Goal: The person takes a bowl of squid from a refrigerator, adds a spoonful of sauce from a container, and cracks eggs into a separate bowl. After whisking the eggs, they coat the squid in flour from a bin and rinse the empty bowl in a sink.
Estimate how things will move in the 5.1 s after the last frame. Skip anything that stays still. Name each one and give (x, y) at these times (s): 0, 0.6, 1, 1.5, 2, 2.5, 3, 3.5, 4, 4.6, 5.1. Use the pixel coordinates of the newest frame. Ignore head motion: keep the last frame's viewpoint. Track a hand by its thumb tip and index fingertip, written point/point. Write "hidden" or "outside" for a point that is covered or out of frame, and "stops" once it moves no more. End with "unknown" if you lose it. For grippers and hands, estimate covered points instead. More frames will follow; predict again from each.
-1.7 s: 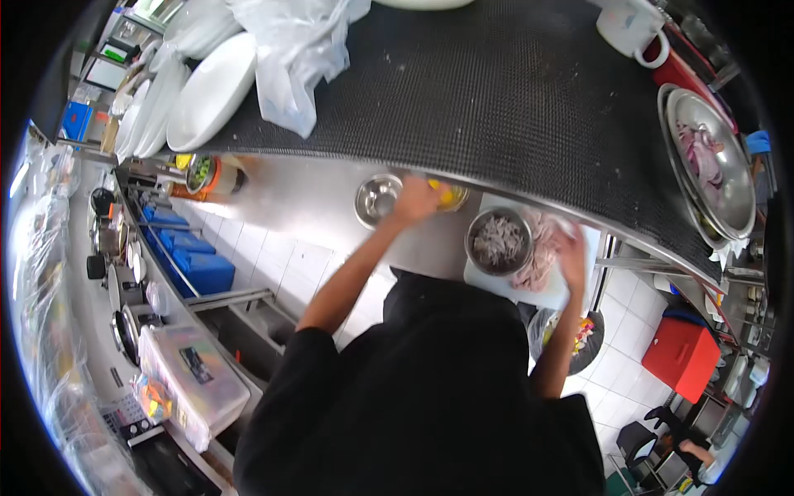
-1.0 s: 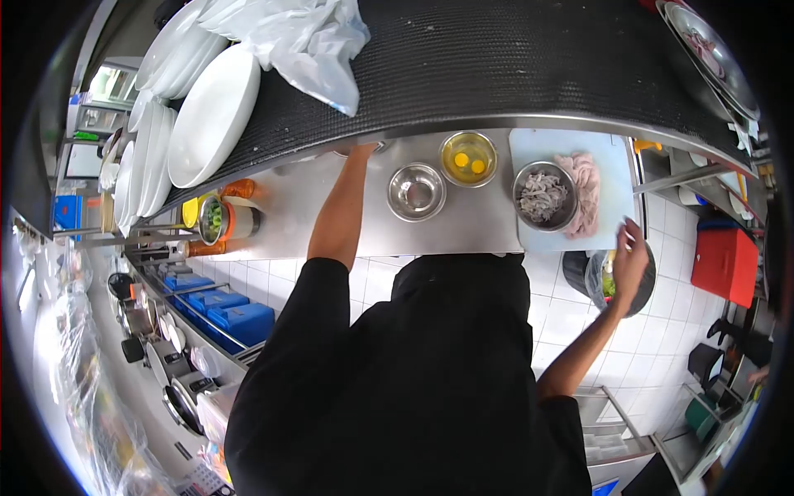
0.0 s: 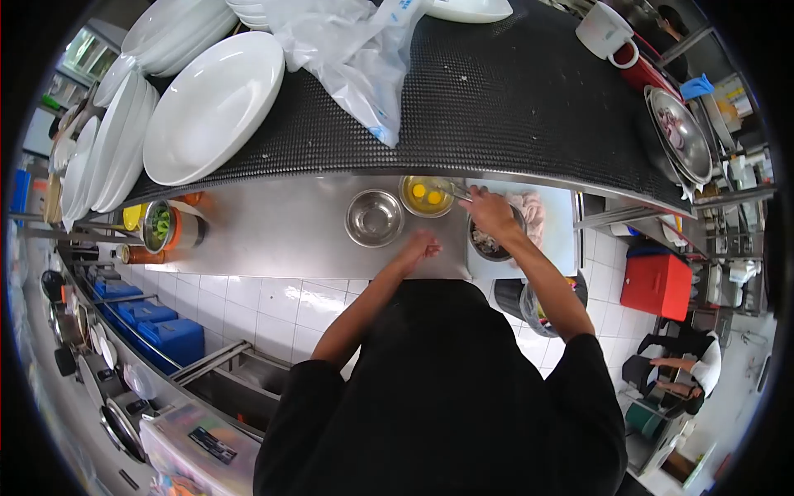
metal tongs: (452, 190) (447, 196) (444, 200) (444, 206) (450, 205) (454, 205) (449, 197) (474, 191) (580, 223) hidden hidden
left hand: (430, 229)/(435, 234) (421, 212)/(417, 208) (422, 214)/(416, 205) (424, 217)/(417, 208) (426, 215)/(420, 207) (427, 214)/(422, 208) (427, 215)/(423, 206) (429, 208)/(426, 199) (433, 196)/(433, 192) (391, 254)/(396, 249) (443, 244)/(442, 240)
right hand: (466, 203)/(475, 195) (450, 180)/(447, 170) (461, 197)/(455, 185) (460, 198)/(456, 188) (466, 195)/(459, 183) (470, 204)/(465, 196) (460, 190)/(454, 176) (486, 196)/(483, 180) (574, 238)/(579, 232) (377, 181)/(379, 171) (535, 238)/(536, 210)

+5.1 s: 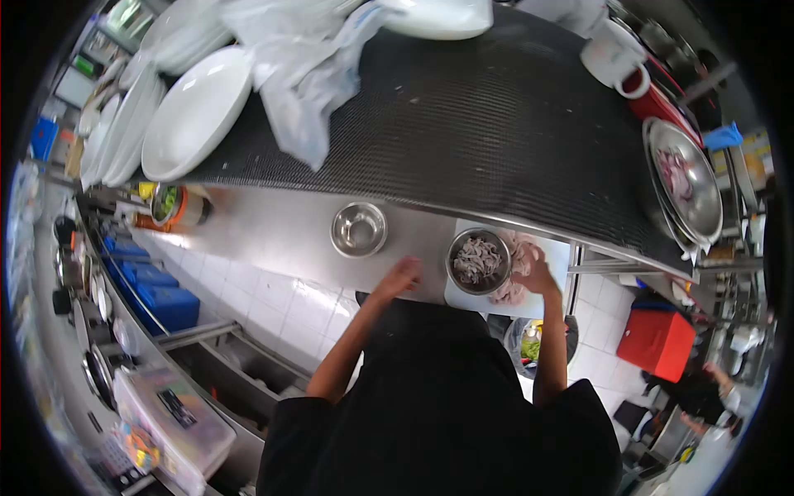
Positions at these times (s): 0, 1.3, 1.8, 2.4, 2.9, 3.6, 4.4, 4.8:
steel mixing bowl for squid: (479, 260) (312, 324) (207, 388) (123, 196) (140, 184) (143, 183) (158, 310) (224, 285)
squid pieces: (476, 262) (304, 331) (195, 396) (124, 200) (140, 185) (144, 183) (159, 313) (231, 285)
pink cloth: (520, 267) (422, 238) (430, 248) stops
left hand: (417, 267)/(418, 262) (334, 339)/(340, 326) (225, 386)/(224, 363) (189, 357)/(196, 350) (185, 349)/(192, 346) (181, 338)/(187, 335) (186, 308)/(201, 297) (243, 290)/(251, 274)
right hand: (519, 277)/(526, 247) (423, 261)/(418, 245) (255, 355)/(256, 341) (142, 184)/(145, 180) (155, 173)/(157, 170) (158, 172)/(167, 173) (197, 311)/(208, 302) (302, 329)/(309, 329)

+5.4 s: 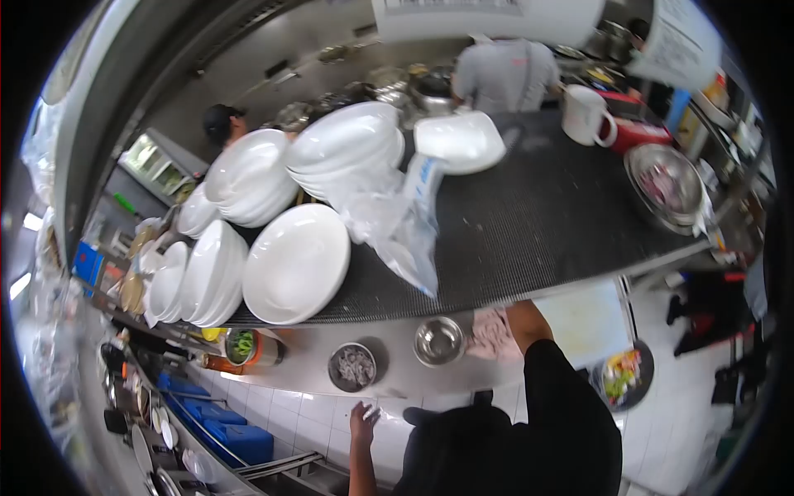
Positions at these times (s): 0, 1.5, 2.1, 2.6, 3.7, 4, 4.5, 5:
steel mixing bowl for squid: (352, 367) (352, 367) (352, 367) (352, 367) (352, 367) (348, 368) (340, 384) (277, 371)
squid pieces: (355, 367) (355, 367) (355, 367) (355, 367) (355, 367) (350, 368) (344, 384) (281, 372)
left hand: (356, 405)/(361, 401) (398, 323)/(409, 268) (459, 39)/(479, 57) (408, 414)/(434, 406) (370, 425)/(373, 419) (358, 386)/(354, 385) (347, 401)/(351, 394) (261, 368)/(269, 367)
right hand: (490, 280)/(493, 275) (607, 379)/(599, 370) (715, 90)/(687, 99) (573, 336)/(573, 333) (454, 257)/(449, 261) (486, 299)/(487, 295) (461, 387)/(460, 384) (357, 371)/(350, 364)

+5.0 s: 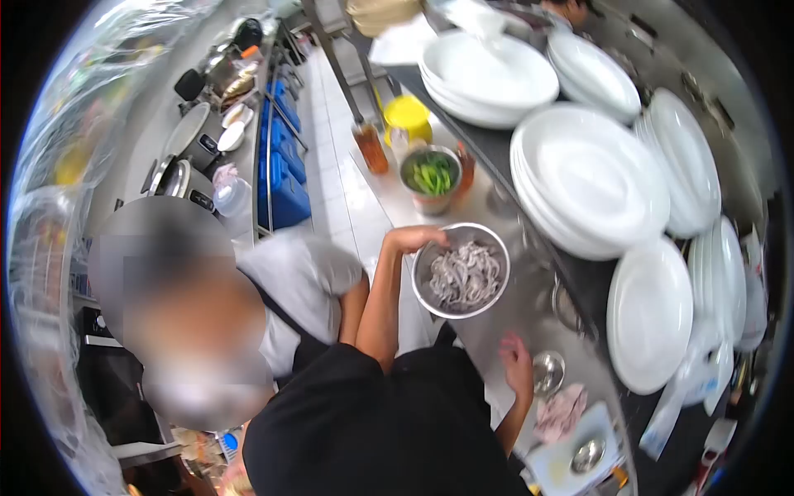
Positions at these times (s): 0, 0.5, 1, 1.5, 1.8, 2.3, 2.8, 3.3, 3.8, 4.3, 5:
steel mixing bowl for squid: (460, 270) (365, 175) (283, 170) (256, 144) (266, 101) (260, 66) (277, 38) (280, 21) (269, 11) (254, 16) (257, 15)
squid pieces: (463, 275) (364, 179) (278, 176) (252, 148) (259, 105) (255, 72) (272, 41) (275, 24) (267, 14) (263, 26) (267, 29)
left hand: (444, 242)/(448, 246) (335, 175)/(341, 175) (278, 186)/(283, 179) (255, 157)/(255, 159) (262, 115)/(259, 116) (260, 77)/(259, 79) (274, 45)/(275, 46) (278, 28)/(277, 30) (268, 15)/(265, 17) (258, 23)/(252, 23) (265, 21)/(259, 23)
right hand: (508, 350)/(509, 335) (432, 223)/(424, 204) (293, 185)/(287, 172) (264, 151)/(259, 145) (267, 115)/(266, 105) (263, 78)/(262, 75) (276, 43)/(276, 40) (280, 25)/(278, 23) (271, 17)/(269, 15) (267, 28)/(264, 30) (271, 33)/(266, 37)

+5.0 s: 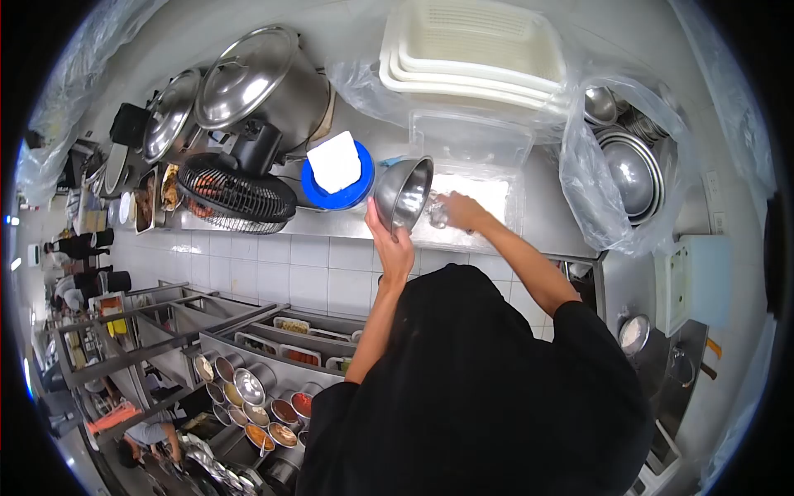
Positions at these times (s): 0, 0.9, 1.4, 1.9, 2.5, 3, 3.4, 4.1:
steel mixing bowl for squid: (404, 195) (353, 253) (344, 269) (350, 264) (353, 265) (352, 261) (356, 261) (360, 261)
left hand: (395, 228)/(369, 199) (359, 283)/(321, 266) (350, 296)/(314, 282) (352, 294)/(317, 277) (354, 295)/(322, 277) (352, 293)/(321, 274) (355, 292)/(324, 273) (360, 292)/(329, 274)
right hand: (446, 224)/(442, 198) (437, 224)/(434, 192) (438, 229)/(436, 194) (431, 224)/(425, 199) (446, 216)/(438, 184) (432, 226)/(431, 194) (456, 223)/(447, 193) (436, 224)/(433, 189)

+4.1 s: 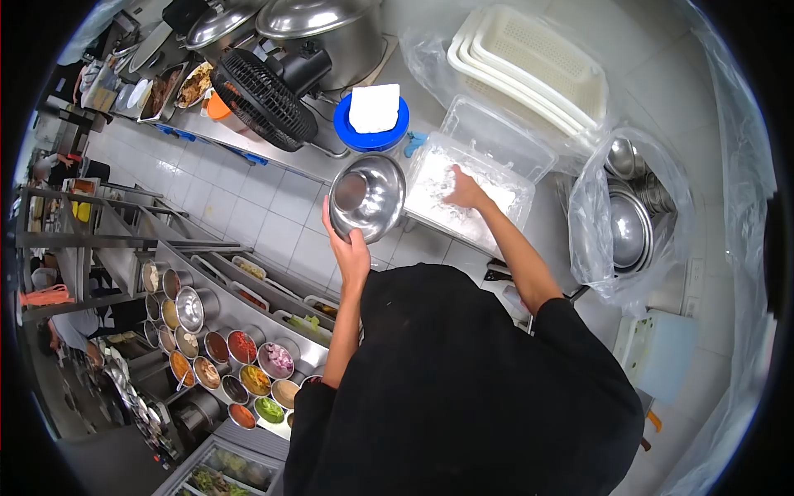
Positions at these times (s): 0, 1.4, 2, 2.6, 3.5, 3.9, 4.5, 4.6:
steel mixing bowl for squid: (367, 198) (360, 202) (368, 198) (412, 186) (423, 185) (393, 191) (422, 191) (430, 189)
squid pieces: (447, 186) (459, 192) (452, 200) (489, 171) (421, 185) (394, 191) (420, 190) (430, 188)
left hand: (353, 231)/(330, 201) (347, 235)/(322, 206) (354, 230)/(330, 200) (398, 209)/(370, 174) (410, 211)/(406, 187) (381, 221)/(374, 196) (408, 220)/(399, 189) (416, 220)/(407, 187)
right hand: (442, 203)/(450, 172) (456, 204)/(458, 181) (452, 212)/(454, 181) (497, 181)/(490, 154) (461, 163)/(458, 136) (442, 213)/(438, 184) (472, 178)/(461, 144) (457, 182)/(442, 149)

